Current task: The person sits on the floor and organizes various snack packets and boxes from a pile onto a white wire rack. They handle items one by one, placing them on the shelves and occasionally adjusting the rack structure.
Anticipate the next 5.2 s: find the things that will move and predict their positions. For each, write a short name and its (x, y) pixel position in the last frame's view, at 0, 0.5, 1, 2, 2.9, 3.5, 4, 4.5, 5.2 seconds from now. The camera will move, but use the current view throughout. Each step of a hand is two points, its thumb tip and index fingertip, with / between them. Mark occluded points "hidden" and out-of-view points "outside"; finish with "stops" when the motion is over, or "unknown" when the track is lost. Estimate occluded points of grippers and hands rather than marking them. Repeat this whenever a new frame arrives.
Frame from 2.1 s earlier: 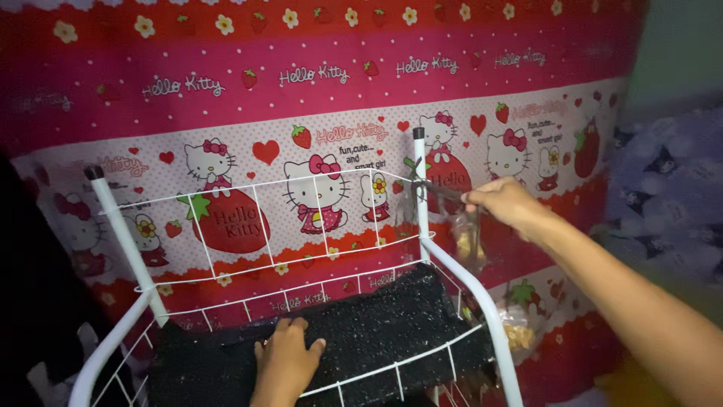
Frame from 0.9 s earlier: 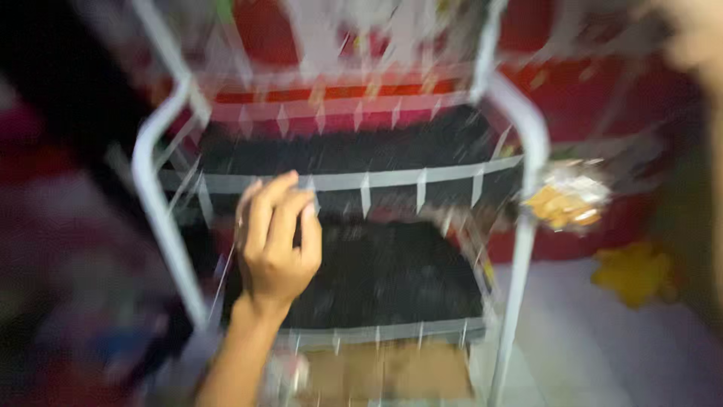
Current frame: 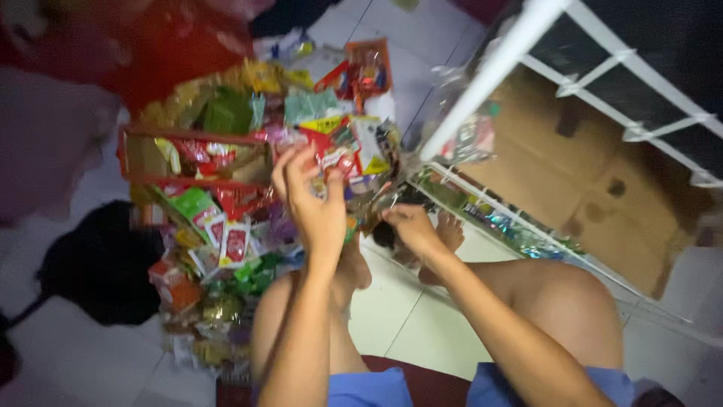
black-handled scissors: hidden hidden hidden (477, 283) outside outside hidden hidden hidden
left hand: (332, 172)/(311, 147) (305, 179)/(296, 170) (300, 245)/(298, 235) (478, 276)/(502, 237) (607, 270)/(609, 266) outside unknown
right hand: (386, 213)/(382, 216) (432, 249)/(431, 246) (411, 262)/(421, 268) (487, 294)/(486, 297) outside outside unknown

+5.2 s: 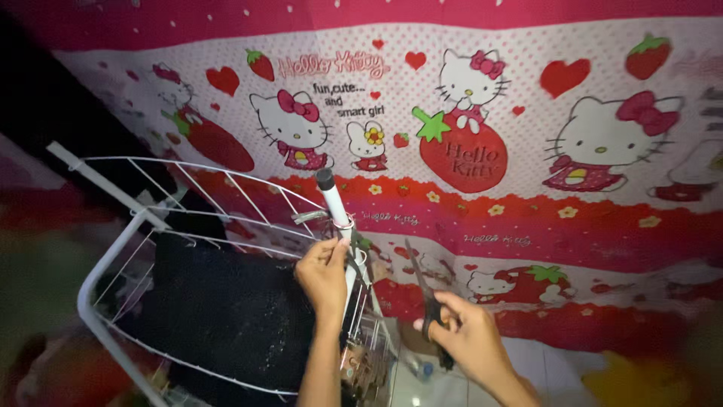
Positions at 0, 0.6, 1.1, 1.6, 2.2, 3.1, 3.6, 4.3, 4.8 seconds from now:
black-handled scissors: (430, 305) (429, 252) (372, 235) (364, 240) (382, 234) (337, 182) (344, 144) (395, 176) (398, 232)
dark plastic string with small snack packet: (348, 249) (329, 242) (335, 250) (339, 254) (343, 244) (316, 228) (325, 211) (338, 221) (340, 247)
left hand: (344, 242)/(341, 238) (318, 238)/(332, 237) (340, 257)/(352, 256) (351, 259)/(359, 269) (361, 260)/(373, 270) (334, 219)/(338, 223) (324, 225)/(332, 227) (318, 234)/(325, 237) (323, 243)/(332, 249)
right hand: (424, 327)/(433, 303) (441, 271)/(435, 268) (373, 246)/(395, 234) (367, 247)/(369, 255) (390, 253)/(384, 248) (338, 200)/(334, 187) (346, 166)/(342, 151) (390, 192)/(386, 180) (398, 241)/(411, 241)

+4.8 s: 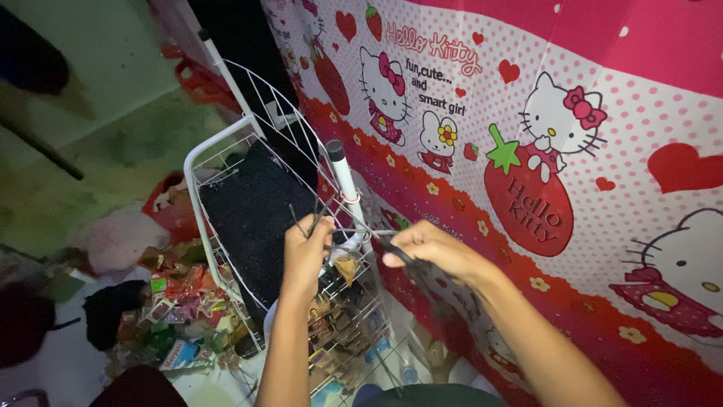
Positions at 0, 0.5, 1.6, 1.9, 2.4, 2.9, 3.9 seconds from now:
black-handled scissors: (393, 250) (370, 247) (407, 190) (369, 171) (426, 126) (468, 216) (465, 156)
dark plastic string with small snack packet: (350, 231) (334, 246) (367, 231) (355, 210) (368, 188) (383, 212) (371, 197)
left hand: (329, 219)/(335, 228) (310, 233)/(311, 241) (359, 220)/(359, 216) (363, 217)/(360, 209) (340, 199)/(344, 196) (365, 223)/(364, 220) (325, 173)/(330, 187)
right hand: (384, 258)/(404, 266) (367, 262)/(368, 258) (398, 206)/(404, 199) (364, 186)/(364, 172) (413, 144)/(420, 128) (460, 239)/(467, 222) (445, 172)/(457, 157)

